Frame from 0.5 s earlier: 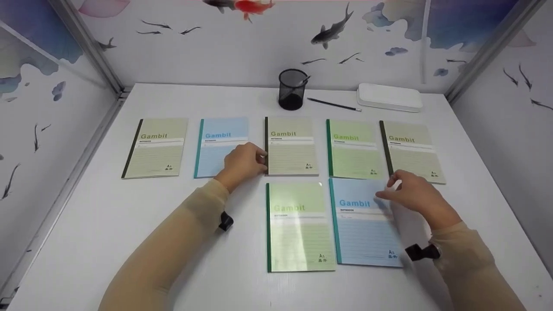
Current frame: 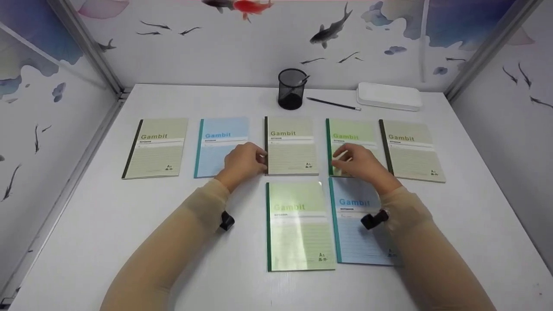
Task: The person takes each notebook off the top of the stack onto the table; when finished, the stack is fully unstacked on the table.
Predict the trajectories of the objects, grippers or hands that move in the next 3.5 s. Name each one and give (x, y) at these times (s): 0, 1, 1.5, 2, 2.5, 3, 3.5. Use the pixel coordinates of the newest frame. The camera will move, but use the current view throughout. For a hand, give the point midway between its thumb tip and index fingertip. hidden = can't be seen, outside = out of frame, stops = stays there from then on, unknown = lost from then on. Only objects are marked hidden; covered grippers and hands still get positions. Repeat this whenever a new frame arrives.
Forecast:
beige Gambit notebook with black spine: (291, 145) (291, 143) (292, 142) (285, 138) (268, 137) (243, 169) (232, 206)
left hand: (271, 162) (272, 157) (272, 153) (263, 150) (244, 153) (216, 185) (205, 218)
right hand: (337, 161) (317, 145) (317, 146) stops

